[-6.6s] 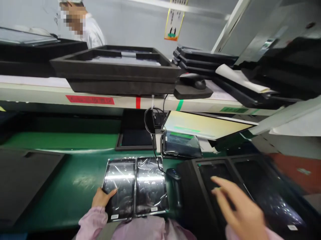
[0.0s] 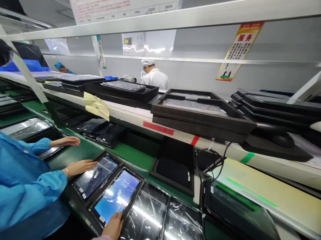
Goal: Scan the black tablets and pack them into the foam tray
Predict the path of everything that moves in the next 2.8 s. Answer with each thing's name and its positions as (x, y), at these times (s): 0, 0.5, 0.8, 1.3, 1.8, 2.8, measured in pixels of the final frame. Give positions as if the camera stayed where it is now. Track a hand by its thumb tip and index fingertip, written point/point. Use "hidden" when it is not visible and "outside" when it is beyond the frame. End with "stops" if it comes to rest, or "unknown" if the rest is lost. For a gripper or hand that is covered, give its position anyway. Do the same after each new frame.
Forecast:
black foam tray with two tablets: (105, 189) (104, 186) (104, 186) (131, 203) (142, 225) (147, 233)
left hand: (120, 218)/(123, 215) outside/(113, 230) (104, 230)/(105, 226) outside outside (115, 207)/(109, 209)

